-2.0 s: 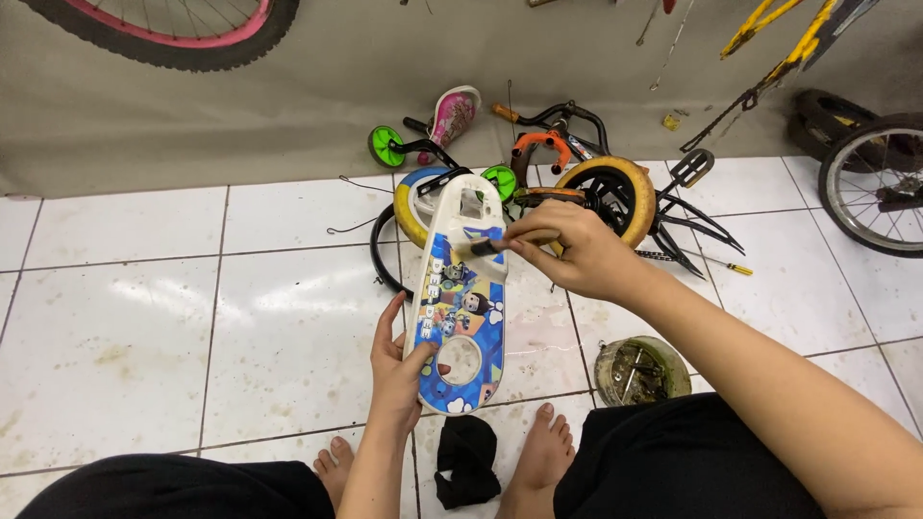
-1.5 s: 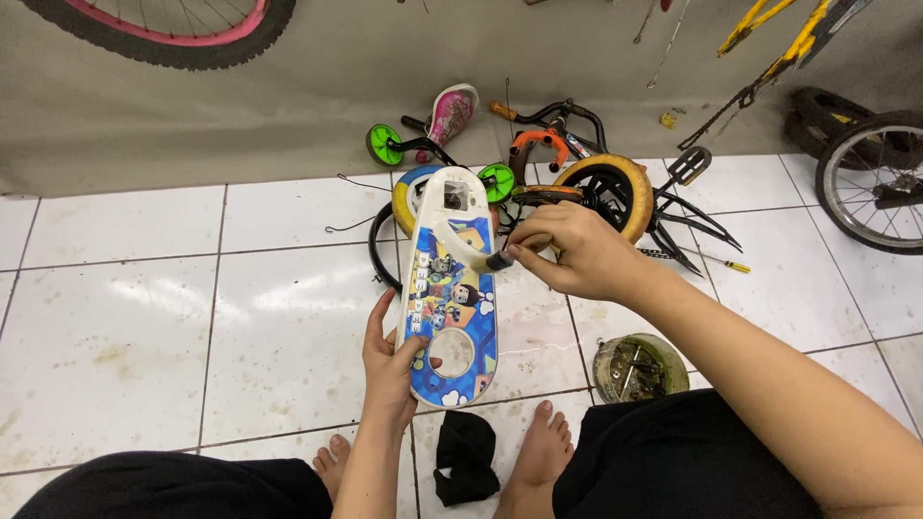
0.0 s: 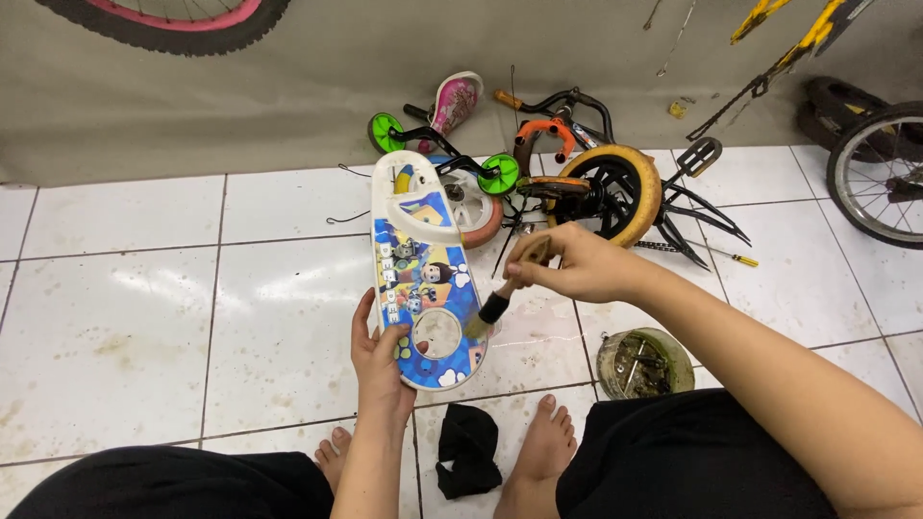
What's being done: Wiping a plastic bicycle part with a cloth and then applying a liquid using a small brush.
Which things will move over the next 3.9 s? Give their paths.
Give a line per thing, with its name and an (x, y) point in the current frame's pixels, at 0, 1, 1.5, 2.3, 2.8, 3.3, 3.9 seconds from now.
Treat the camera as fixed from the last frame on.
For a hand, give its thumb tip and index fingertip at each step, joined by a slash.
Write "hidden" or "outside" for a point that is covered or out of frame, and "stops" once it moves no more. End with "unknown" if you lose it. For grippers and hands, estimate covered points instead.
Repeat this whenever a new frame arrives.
white plastic chain guard with blue cartoon sticker: (425, 271) (424, 276) (436, 269) (440, 268) (450, 275) (483, 274) (514, 247)
small wooden-handled brush: (505, 291) (461, 319) (456, 332) (462, 311) (491, 235) (488, 226) (518, 211)
left hand: (407, 325)/(371, 291) (404, 323)/(373, 297) (413, 326)/(387, 288) (408, 326)/(386, 290) (417, 331)/(401, 288) (446, 333)/(441, 294) (542, 408)/(479, 354)
right hand: (514, 270)/(511, 277) (467, 308)/(458, 310) (461, 321)/(457, 322) (468, 304)/(463, 305) (517, 213)/(509, 225) (519, 208)/(503, 220) (547, 195)/(533, 207)

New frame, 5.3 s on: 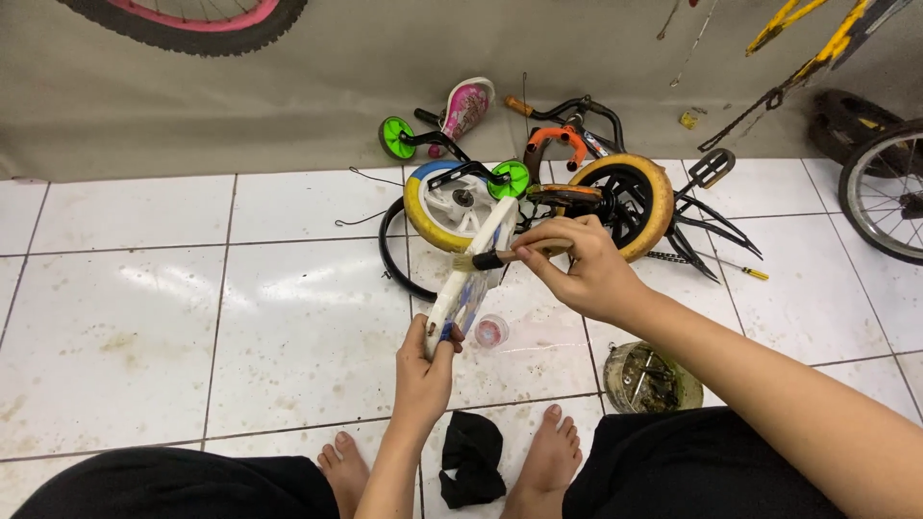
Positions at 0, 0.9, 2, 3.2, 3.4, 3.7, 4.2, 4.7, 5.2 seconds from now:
white plastic chain guard with blue cartoon sticker: (470, 281) (472, 273) (478, 272) (472, 261) (474, 267) (475, 270) (466, 261) (474, 260) (472, 266)
small wooden-handled brush: (508, 255) (503, 258) (506, 260) (497, 287) (512, 252) (507, 265) (519, 243) (484, 288) (495, 264)
right hand: (521, 252)/(515, 250) (512, 263)/(507, 258) (519, 258)/(518, 259) (514, 279)/(505, 282) (524, 245)/(522, 246) (516, 256)/(515, 259) (534, 236)/(530, 239) (498, 279)/(493, 285) (505, 257)/(501, 258)

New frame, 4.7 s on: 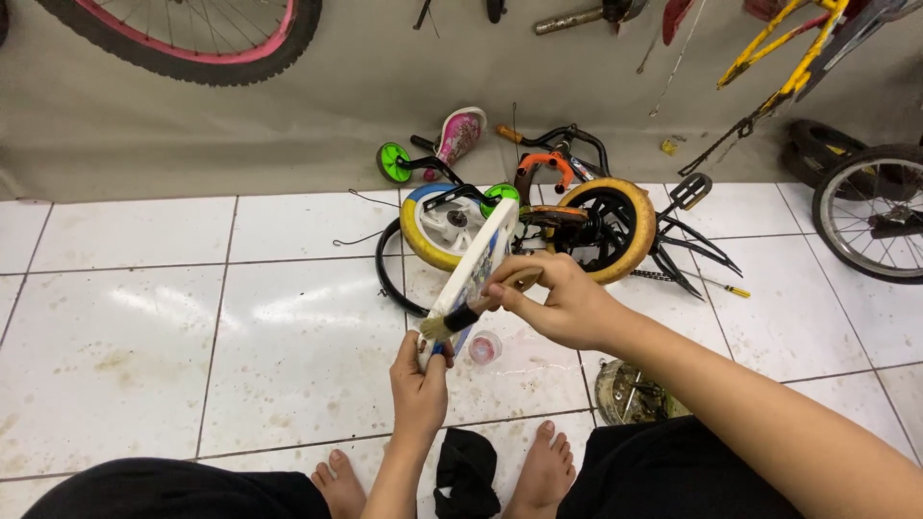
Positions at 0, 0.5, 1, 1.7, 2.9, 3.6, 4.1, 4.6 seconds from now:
small wooden-handled brush: (480, 304) (491, 282) (497, 276) (506, 267) (514, 253) (500, 278) (491, 291) (487, 298)
right hand: (493, 295)/(488, 301) (500, 275)/(496, 275) (505, 280)/(499, 276) (511, 270)/(510, 265) (518, 257)/(516, 253) (506, 275)/(501, 277) (505, 296)/(495, 294) (502, 292)/(493, 294)

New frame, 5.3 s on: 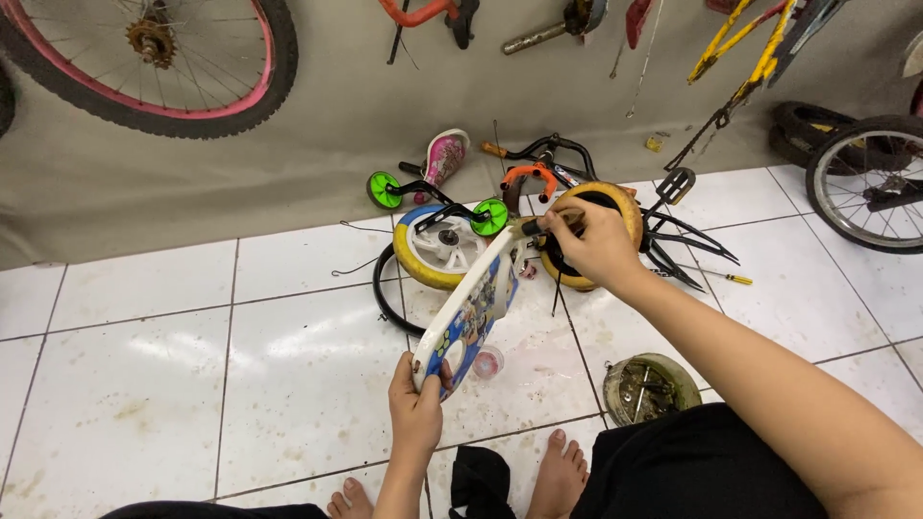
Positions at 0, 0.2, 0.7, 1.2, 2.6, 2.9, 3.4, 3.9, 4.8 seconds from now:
white plastic chain guard with blue cartoon sticker: (466, 306) (472, 312) (488, 339) (479, 333) (450, 349) (459, 341) (451, 327) (463, 318) (473, 317)
small wooden-handled brush: (545, 223) (530, 223) (470, 304) (493, 267) (488, 314) (482, 286) (496, 283) (496, 269) (503, 269)
black cloth: (480, 483) (480, 483) (480, 483) (480, 483) (480, 483) (480, 483) (480, 483) (479, 484) (442, 456)
left hand: (434, 380)/(440, 363) (438, 382)/(445, 366) (464, 392)/(463, 375) (460, 370)/(459, 353) (456, 371)/(454, 357) (460, 371)/(460, 361) (412, 360)/(389, 344) (488, 478)/(484, 502) (429, 444)/(424, 454)
right hand: (550, 217)/(550, 220) (530, 236)/(514, 227) (468, 316)/(461, 317) (502, 271)/(482, 266) (494, 306)/(489, 316) (487, 303)/(469, 299) (499, 308)/(493, 304) (502, 300)/(500, 290) (506, 299)/(504, 289)

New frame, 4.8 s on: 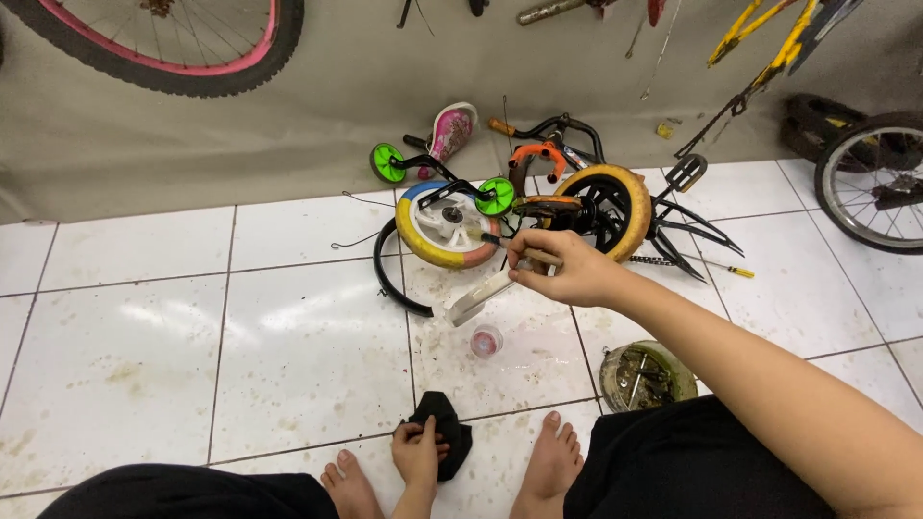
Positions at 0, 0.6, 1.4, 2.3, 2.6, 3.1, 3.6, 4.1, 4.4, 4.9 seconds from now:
white plastic chain guard with blue cartoon sticker: (482, 294) (483, 294) (483, 298) (482, 291) (482, 297) (466, 283) (433, 277) (436, 280) (441, 269) (444, 271)
small wooden-handled brush: (513, 247) (514, 247) (516, 247) (531, 239) (530, 231) (524, 219) (496, 237) (496, 243) (457, 295) (460, 294)
black cloth: (441, 432) (456, 443) (450, 453) (445, 445) stops
left hand: (429, 421)/(423, 430) (413, 401)/(444, 410) (444, 433)/(440, 431) (481, 335)/(461, 276) (449, 356)/(434, 303) (421, 334)/(427, 312) (405, 323)/(403, 289) (407, 323)/(394, 269) (411, 321)/(389, 256) (412, 323)/(395, 263)
right hand: (516, 277)/(514, 267) (516, 278)/(516, 269) (518, 278)/(518, 268) (529, 251)/(523, 250) (524, 248)/(522, 242) (532, 224)/(527, 226) (504, 234)/(485, 227) (500, 241)/(486, 235) (463, 298)/(447, 291) (466, 295)/(447, 289)

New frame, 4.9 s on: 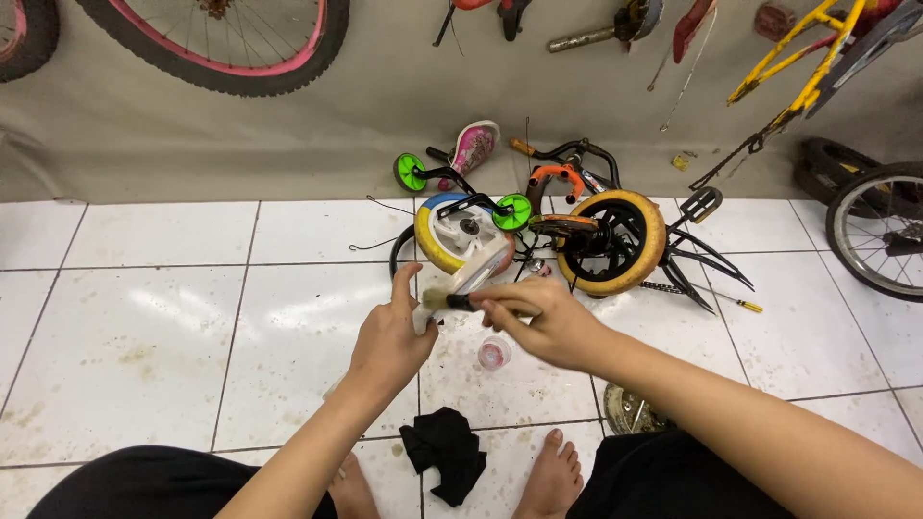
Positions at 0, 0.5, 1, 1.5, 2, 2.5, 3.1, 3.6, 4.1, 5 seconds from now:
small wooden-handled brush: (482, 303) (475, 306) (498, 289) (512, 278) (514, 277) (516, 275) (539, 248) (489, 300) (476, 316) (522, 256)
left hand: (428, 327)/(418, 266) (427, 326)/(415, 268) (426, 323)/(421, 277) (421, 322)/(417, 279) (419, 320)/(418, 283) (420, 321)/(420, 284) (421, 322)/(420, 285) (422, 323)/(420, 288) (426, 321)/(421, 281) (423, 319)/(411, 281)
right hand: (488, 304)/(470, 297) (484, 311)/(466, 305) (508, 297)/(487, 281) (520, 279)/(501, 272) (518, 277)/(500, 273) (523, 275)/(508, 278) (542, 248)/(532, 249) (498, 305)/(484, 298) (482, 326)/(470, 317) (530, 261)/(519, 263)

